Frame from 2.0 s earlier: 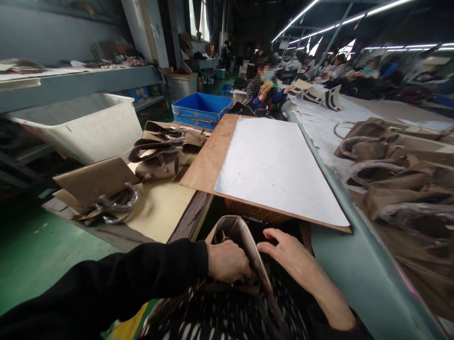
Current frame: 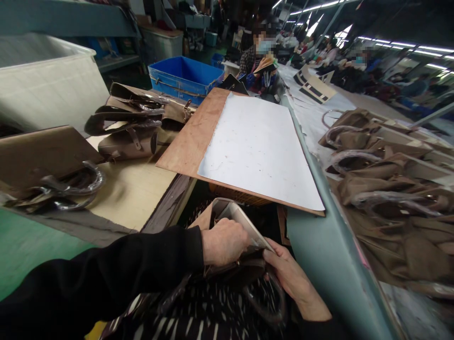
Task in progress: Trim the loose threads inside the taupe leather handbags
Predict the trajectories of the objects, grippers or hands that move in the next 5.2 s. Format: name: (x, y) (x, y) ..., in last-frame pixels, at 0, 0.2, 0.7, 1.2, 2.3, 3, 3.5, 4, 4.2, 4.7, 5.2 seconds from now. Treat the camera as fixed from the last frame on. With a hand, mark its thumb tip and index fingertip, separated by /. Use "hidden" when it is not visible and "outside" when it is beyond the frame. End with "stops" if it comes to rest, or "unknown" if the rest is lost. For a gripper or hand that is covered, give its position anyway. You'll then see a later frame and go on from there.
taupe leather handbag: (238, 260) (238, 254) (235, 255) (237, 257) (218, 245) (213, 245) (208, 247) (208, 248) (212, 244) (214, 240) (217, 238)
left hand: (243, 249)/(238, 251) (237, 226)/(235, 229) (237, 211)/(234, 213) (237, 214)/(239, 207) (225, 205)/(225, 207) (226, 205)/(226, 207) (227, 208)/(228, 209) (227, 207)/(228, 208) (224, 205)/(225, 207) stops
right hand: (263, 251)/(251, 240) (263, 251)/(253, 240) (272, 261)/(258, 256) (276, 266)/(260, 262) (260, 239)/(258, 228) (254, 234)/(249, 235) (251, 248)/(242, 242) (251, 244)/(245, 238) (256, 231)/(253, 233) (252, 232)/(254, 225) (254, 230)/(251, 233)

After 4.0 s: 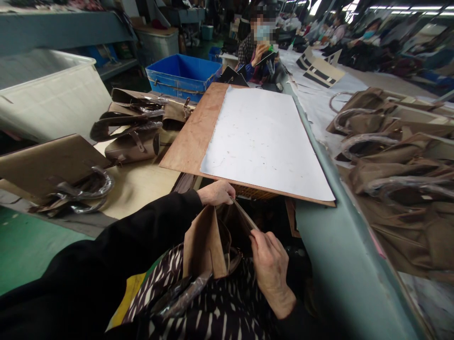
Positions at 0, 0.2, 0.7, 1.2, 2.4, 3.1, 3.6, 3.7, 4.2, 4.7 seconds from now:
taupe leather handbag: (214, 244) (217, 239) (220, 235) (222, 234) (214, 236) (212, 241) (217, 241) (217, 241) (218, 241) (203, 242)
left hand: (230, 203)/(232, 204) (227, 201)/(228, 203) (225, 198)/(226, 200) (224, 199)/(226, 201) (226, 201)/(228, 203) (228, 202)/(229, 205) (227, 205)/(229, 208) (226, 205)/(228, 207) (224, 205)/(226, 205) (217, 209)/(222, 198)
right hand: (257, 238)/(251, 232) (261, 225)/(258, 227) (257, 226)/(259, 219) (259, 224)/(257, 227) (246, 208)/(248, 217) (235, 203)/(233, 209) (258, 222)/(257, 232) (261, 225)/(256, 230) (262, 224)/(264, 238) (219, 207)/(209, 204)

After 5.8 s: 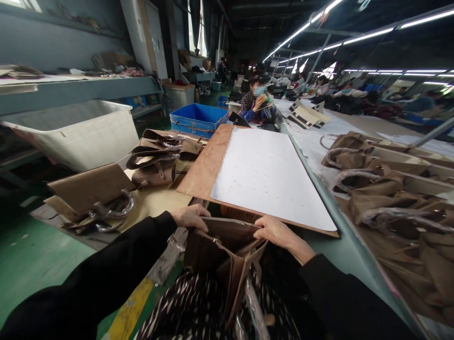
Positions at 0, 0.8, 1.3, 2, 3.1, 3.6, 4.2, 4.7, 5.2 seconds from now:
taupe leather handbag: (227, 257) (223, 256) (215, 251) (223, 253) (225, 251) (230, 246) (231, 256) (230, 257) (231, 261)
left hand: (206, 230)/(206, 228) (205, 222)/(207, 224) (196, 216)/(198, 218) (215, 220)/(227, 215) (227, 216)/(231, 212) (228, 215)/(231, 219) (228, 218)/(229, 223) (227, 218)/(233, 219) (228, 220)/(234, 222)
right hand: (258, 235)/(263, 235) (252, 234)/(254, 238) (242, 224)/(244, 228) (244, 228)/(245, 231) (243, 227)/(246, 232) (245, 219)/(242, 221) (242, 221)/(236, 220) stops

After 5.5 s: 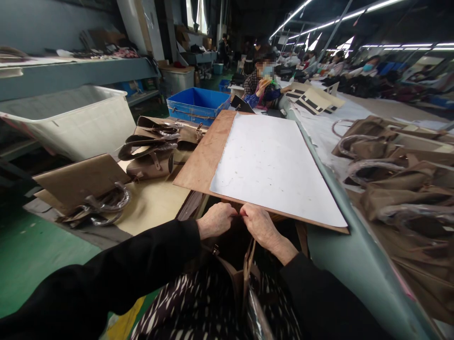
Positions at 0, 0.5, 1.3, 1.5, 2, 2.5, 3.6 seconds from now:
taupe leather handbag: (233, 260) (232, 257) (231, 258) (230, 259) (221, 260) (220, 263) (218, 262)
left hand: (232, 218)/(236, 221) (234, 217)/(234, 220) (234, 216)/(233, 220) (228, 219)/(229, 221) (213, 223)/(212, 226) (213, 221)/(210, 226) (194, 231)/(195, 238)
right hand: (247, 216)/(242, 219) (242, 223)/(238, 213) (239, 219)/(233, 220) (237, 216)/(233, 220) (224, 217)/(222, 219) (215, 220)/(215, 224) (200, 227)/(202, 233)

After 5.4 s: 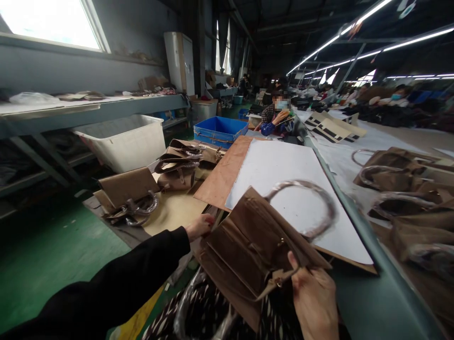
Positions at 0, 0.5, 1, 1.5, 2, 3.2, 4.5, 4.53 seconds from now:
taupe leather handbag: (252, 257) (240, 268) (237, 276) (247, 271) (228, 277) (245, 281) stops
left hand: (216, 232)/(217, 226) (226, 244)/(229, 220) (212, 239)/(218, 236) (223, 233)/(229, 234) (215, 229)/(221, 235) (258, 252)/(259, 257) (259, 248)/(260, 252) (259, 248)/(260, 252)
right hand: (288, 253)/(285, 246) (281, 263)/(279, 275) (262, 299)/(259, 295) (282, 267)/(287, 241) (262, 280)/(267, 282) (274, 281)/(283, 284) (278, 262)/(274, 268) (278, 263)/(274, 269)

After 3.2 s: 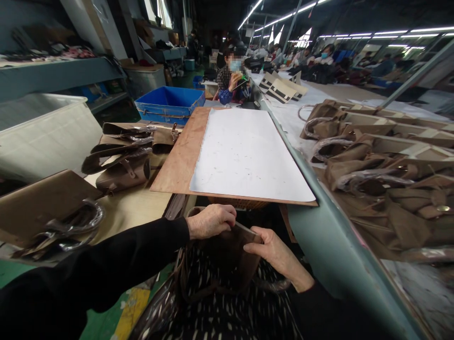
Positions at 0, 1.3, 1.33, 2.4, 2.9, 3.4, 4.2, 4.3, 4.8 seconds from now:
left hand: (229, 227)/(231, 231) (229, 223)/(231, 226) (229, 223)/(231, 226) (204, 219)/(220, 215) (209, 218)/(223, 211) (218, 216)/(219, 219) (218, 217)/(218, 219) (220, 219)/(218, 221) (217, 215)/(218, 218)
right hand: (246, 248)/(254, 247) (247, 231)/(245, 236) (247, 231)/(245, 236) (242, 226)/(242, 236) (243, 223)/(243, 228) (240, 223)/(241, 228) (233, 218)/(230, 222) stops

